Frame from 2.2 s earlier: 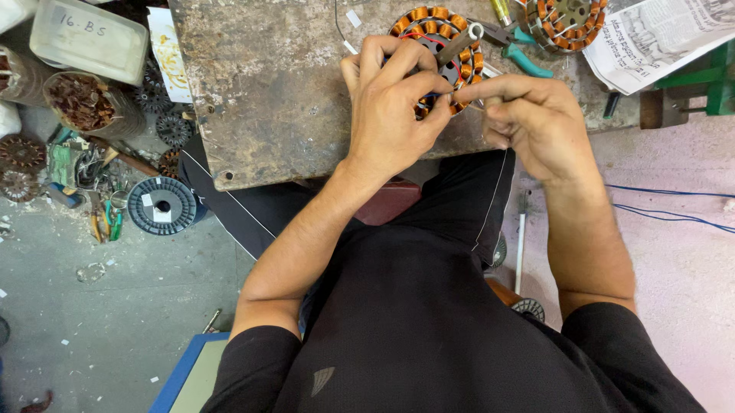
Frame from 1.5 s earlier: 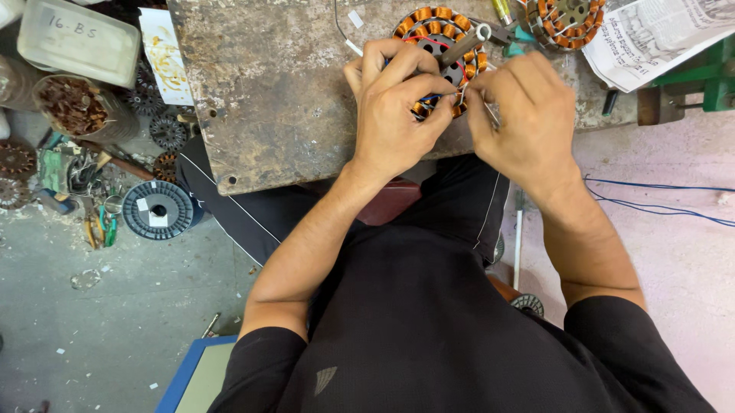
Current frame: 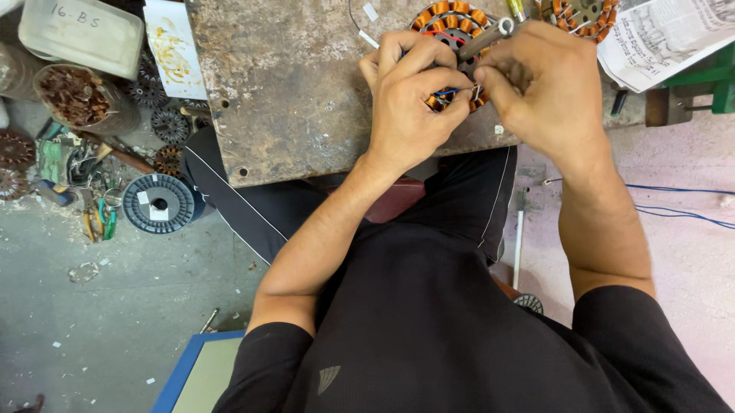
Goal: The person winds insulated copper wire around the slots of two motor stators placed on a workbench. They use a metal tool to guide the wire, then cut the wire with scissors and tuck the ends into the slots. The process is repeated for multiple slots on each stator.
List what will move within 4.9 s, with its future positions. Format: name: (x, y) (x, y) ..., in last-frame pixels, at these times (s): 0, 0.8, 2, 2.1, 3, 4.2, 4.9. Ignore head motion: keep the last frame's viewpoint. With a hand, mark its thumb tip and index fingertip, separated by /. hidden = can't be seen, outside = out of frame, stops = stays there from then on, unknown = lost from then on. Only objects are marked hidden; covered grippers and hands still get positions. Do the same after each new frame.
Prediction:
right hand: (484, 74)/(488, 69) (485, 95)/(488, 92) (478, 100)/(485, 97) (485, 89)/(491, 82) (481, 104)/(486, 99) (485, 89)/(493, 88) (476, 74)/(490, 69)

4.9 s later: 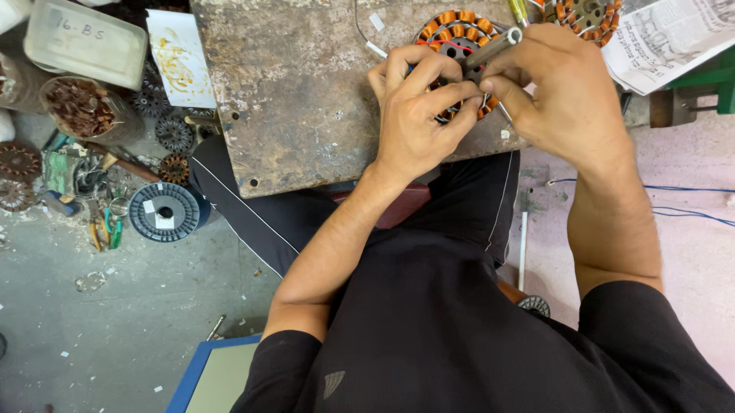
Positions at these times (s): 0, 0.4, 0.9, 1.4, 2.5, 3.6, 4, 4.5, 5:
copper-wound stator with grey core and red and blue leads: (458, 64) (465, 63) (471, 73) (466, 69) (463, 67) (470, 64) (470, 65) (477, 73) (477, 73)
scissors with light blue handles: hidden (545, 100) (549, 114) (499, 206) (502, 189) (564, 113) stops
left hand: (476, 105)/(476, 93) (479, 101)/(479, 88) (481, 105)/(481, 98) (478, 97)/(478, 93) (475, 99)/(474, 93) (473, 104)/(478, 90) (483, 105)/(479, 95) (426, 97)/(418, 73) (379, 18)/outside
right hand: (484, 80)/(499, 75) (575, 135)/(585, 120) (568, 146)/(575, 135) (561, 245)/(499, 253) (564, 219)/(516, 237) (504, 106)/(498, 92) (490, 101)/(501, 86) (545, 119)/(562, 110) (492, 148)/(514, 117)

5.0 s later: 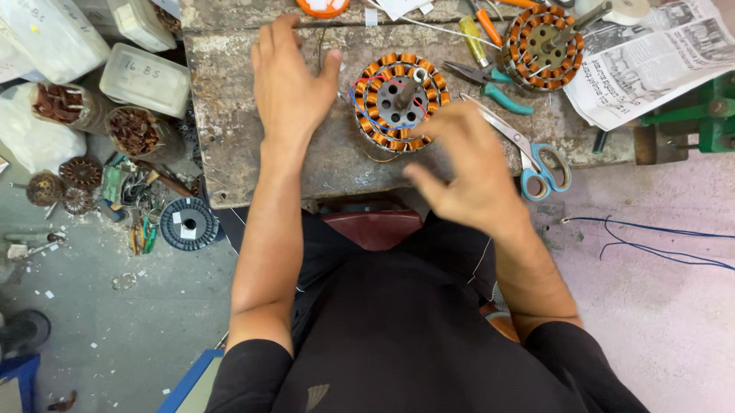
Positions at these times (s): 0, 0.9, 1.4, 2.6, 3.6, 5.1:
short piece of thin dark wire: (320, 50) (411, 161) (413, 146) hidden hidden hidden
left hand: (333, 55)/(296, 19) (391, 175)/(378, 165) (387, 96)/(372, 102) (403, 134)/(409, 116) (404, 141)/(405, 129) (407, 141)/(403, 134)
right hand: (414, 165)/(421, 135) (446, 150)/(453, 145) (438, 160)/(447, 155) (430, 148)/(422, 137) (423, 135)/(427, 127) (439, 157)/(425, 140)

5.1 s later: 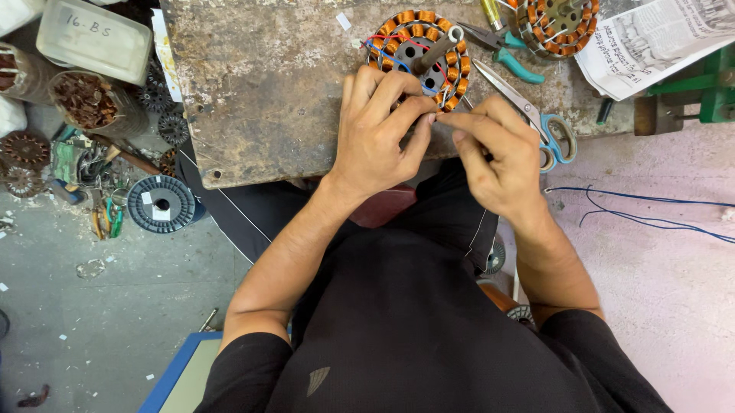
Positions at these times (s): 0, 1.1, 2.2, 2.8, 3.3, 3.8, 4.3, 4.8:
copper-wound stator with grey core and red and blue leads: (419, 63) (410, 60) (405, 59) (406, 57) (404, 54) (404, 55) (410, 60) (408, 59)
left hand: (430, 117)/(428, 110) (424, 119)/(418, 108) (422, 120)/(419, 104) (423, 118)/(421, 102) (424, 113)/(421, 98) (421, 112)/(418, 99) (428, 119)/(423, 106) (427, 114)/(424, 102)
right hand: (459, 135)/(447, 116) (442, 129)/(442, 125) (443, 108)/(449, 103) (442, 111)/(445, 108) (437, 122)/(438, 117) (439, 126)/(439, 123) (447, 111)/(452, 110) (445, 114)/(448, 109)

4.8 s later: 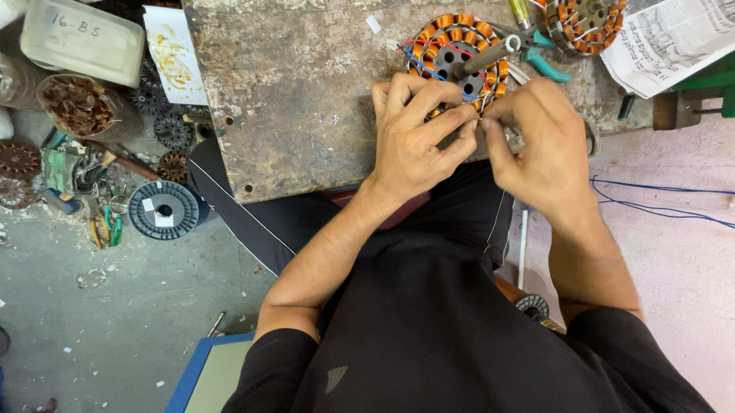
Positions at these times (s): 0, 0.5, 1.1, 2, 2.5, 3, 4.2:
copper-wound stator with grey core and red and blue leads: (456, 69) (454, 68) (457, 69) (462, 71) (479, 73) (494, 75) (494, 74)
scissors with light blue handles: (555, 108) (555, 108) (555, 108) (555, 108) (558, 115) (553, 211) (567, 181)
left hand: (473, 124)/(473, 112) (471, 123)/(471, 112) (473, 124)/(473, 113) (474, 126)/(476, 118) (482, 125)/(488, 116) stops
right hand: (490, 123)/(496, 119) (487, 124)/(496, 126) (490, 135)/(496, 130) (506, 108)/(512, 104) (573, 160)/(585, 136) (604, 251)/(536, 263) (553, 216)/(539, 197)

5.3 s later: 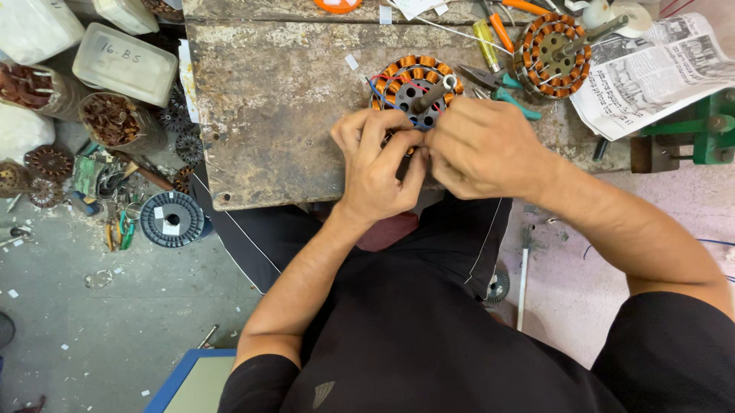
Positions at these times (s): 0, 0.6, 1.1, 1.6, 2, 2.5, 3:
copper-wound stator with grey core and red and blue leads: (416, 103) (437, 109) (354, 53) (278, 57) stops
copper-wound stator with brass-coloured core and white leads: (552, 56) (552, 56) (552, 56) (541, 57) (530, 60) (419, 121) (421, 136)
left hand: (423, 152)/(418, 139) (468, 113)/(448, 70) (351, 19)/(335, 4) (273, 31)/(258, 19) (290, 88)/(254, 69) (431, 161)/(384, 74) (426, 168)/(396, 93)
right hand: (436, 152)/(436, 141) (517, 176)/(525, 169) (595, 128)/(604, 124) (582, 33)/(590, 35) (577, 53)/(583, 52) (441, 118)/(454, 105) (449, 134)/(467, 113)

